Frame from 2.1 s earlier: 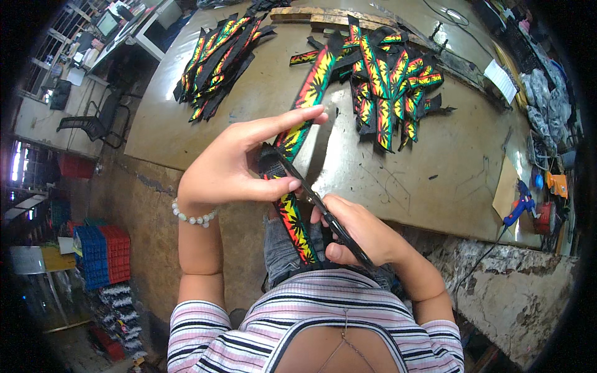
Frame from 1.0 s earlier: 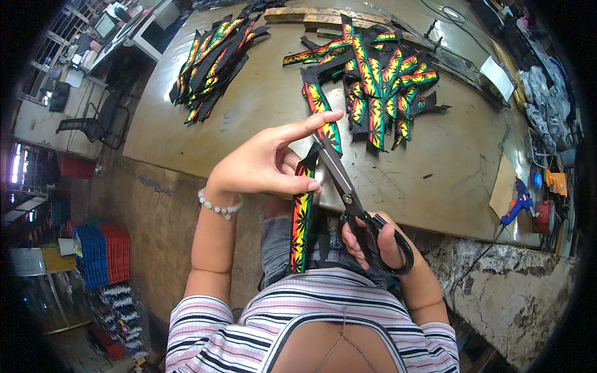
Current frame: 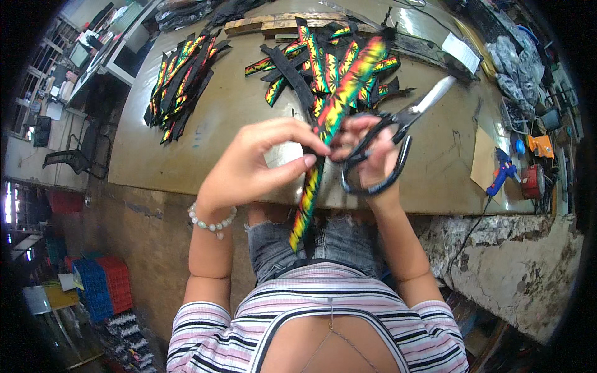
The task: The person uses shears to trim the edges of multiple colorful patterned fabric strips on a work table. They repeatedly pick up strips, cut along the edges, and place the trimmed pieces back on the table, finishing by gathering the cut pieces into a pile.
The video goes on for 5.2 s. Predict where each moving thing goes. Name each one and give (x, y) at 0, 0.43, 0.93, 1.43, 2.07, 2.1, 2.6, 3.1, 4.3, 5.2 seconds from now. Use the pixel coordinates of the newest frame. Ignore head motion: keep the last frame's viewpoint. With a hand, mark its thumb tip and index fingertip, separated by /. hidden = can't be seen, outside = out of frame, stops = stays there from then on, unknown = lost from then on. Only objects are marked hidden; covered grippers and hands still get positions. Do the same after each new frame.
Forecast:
black-handled shears: (394, 132) (337, 206) (334, 209) (342, 209) (418, 181) (422, 181) (451, 155) stops
colorful leaf-patterned strap: (323, 138) (298, 149) (300, 159) (311, 161) (323, 107) (322, 98) (332, 73) hidden hidden hidden
narrow patterned strip: hidden hidden hidden hidden hidden hidden hidden hidden (281, 57) (276, 14)
black-backed patterned strip: hidden hidden hidden hidden hidden hidden hidden (398, 109) (392, 123) hidden
left hand: (308, 162)/(316, 149) (297, 171)/(308, 118) (300, 186)/(308, 124) (300, 187)/(321, 114) (327, 136)/(338, 78) (326, 129)/(335, 75) (323, 19)/outside (180, 183)/(179, 173) (278, 87)/(271, 86) (270, 37)/(259, 34)
right hand: (371, 137)/(353, 129) (334, 238)/(328, 217) (328, 248)/(334, 224) (362, 238)/(344, 244) (407, 187)/(401, 206) (412, 182)/(411, 201) (366, 163)/(400, 140) (281, 178)/(314, 144) (404, 116)/(403, 105) (379, 96)/(357, 71)

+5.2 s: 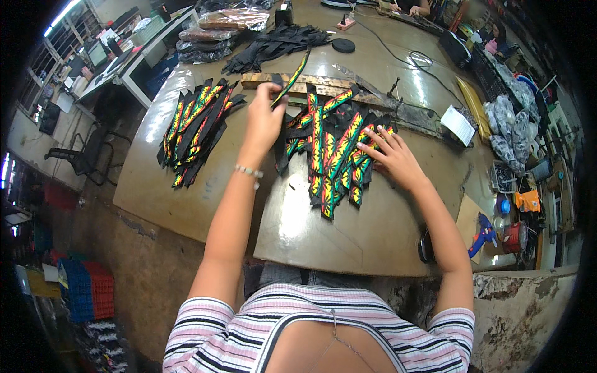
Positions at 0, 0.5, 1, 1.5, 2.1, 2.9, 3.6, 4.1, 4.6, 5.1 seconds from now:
loose pile of patterned straps: (334, 149) (317, 155) (285, 203) (237, 189) (242, 184) stops
bundle of patterned straps: (196, 128) (196, 128) (196, 128) (194, 125) (196, 128) (209, 139) (217, 66) (410, 79) (422, 204) (414, 201)
narrow patterned strip: (292, 79) (325, 100) (321, 148) (264, 138) hidden hidden hidden hidden hidden hidden
left hand: (283, 103)/(274, 98) (324, 124)/(305, 112) (285, 178)/(291, 162) (163, 141)/(160, 134) (202, 124)/(234, 140) (215, 113)/(238, 115) (250, 80)/(230, 97) (427, 144)/(390, 113) (427, 195)/(400, 195) (308, 268)/(308, 270)
right hand: (375, 167)/(359, 144) (340, 172)/(315, 137) (307, 224)/(273, 193) (242, 217)/(211, 180) (237, 104)/(197, 81) (192, 112)/(213, 109) (245, 52)/(252, 69) (460, 106)/(444, 105) (441, 178)/(455, 182) (234, 136)/(234, 112)

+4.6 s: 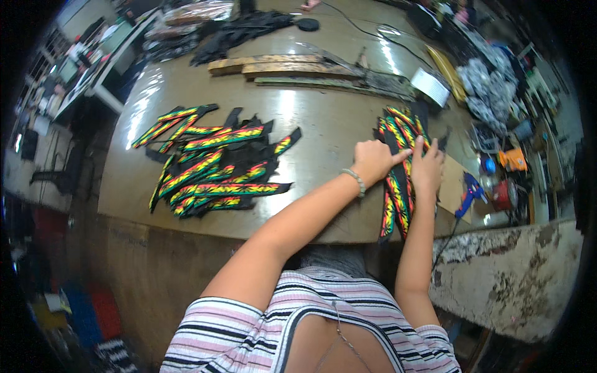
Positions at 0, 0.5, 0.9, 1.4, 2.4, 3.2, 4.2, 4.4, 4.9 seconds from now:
loose pile of patterned straps: (222, 168) (222, 168) (222, 168) (222, 168) (222, 168) (210, 171) (213, 175) (214, 172) (220, 179)
bundle of patterned straps: (403, 168) (397, 153) stops
small bunch of patterned straps: (175, 123) (175, 123) (168, 124) (247, 12) hidden hidden hidden hidden hidden
black fabric strip: hidden (234, 264) (234, 264) (234, 264) hidden (152, 166) hidden hidden hidden
colorful leaf-patterned strap: hidden hidden hidden hidden hidden hidden (173, 135) (180, 99) (184, 134)
left hand: (407, 157)/(379, 161) (294, 243)/(296, 246) (210, 265)/(217, 264) (227, 279)/(231, 277) (208, 251)/(212, 251) (157, 188)/(150, 181) (242, 184)/(221, 157) (233, 185)/(223, 160) (261, 205)/(223, 180)
right hand: (419, 139)/(435, 143) (205, 122)/(203, 99) (183, 129)/(176, 108) (281, 28)/(278, 20) (194, 223)/(195, 203) (196, 127)/(203, 115) (172, 153)/(172, 143) (182, 104)/(185, 97) (194, 136)/(202, 121)

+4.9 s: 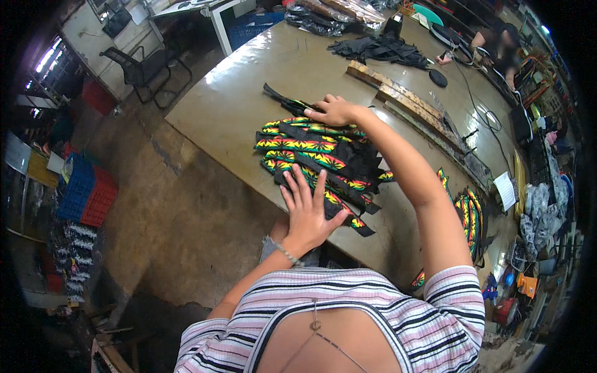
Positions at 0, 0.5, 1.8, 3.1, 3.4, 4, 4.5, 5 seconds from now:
loose pile of patterned straps: (319, 166) (325, 133) (305, 115) stops
bundle of patterned straps: (468, 224) (468, 224) (468, 224) (468, 224) (468, 224) (468, 224) (468, 224) (455, 244)
left hand: (344, 209)/(327, 170) (317, 129)/(322, 105) (266, 219)/(263, 219) (207, 128)/(197, 114) (321, 61)/(317, 53) (312, 36)/(306, 28) (352, 196)/(358, 184) (433, 260)/(451, 231)
right hand: (308, 113)/(316, 104) (327, 123)/(327, 129) (244, 201)/(232, 183) (249, 213)/(237, 199) (351, 258)/(350, 251) (357, 265)/(356, 253) (428, 260)/(438, 253) (439, 279)/(447, 283)

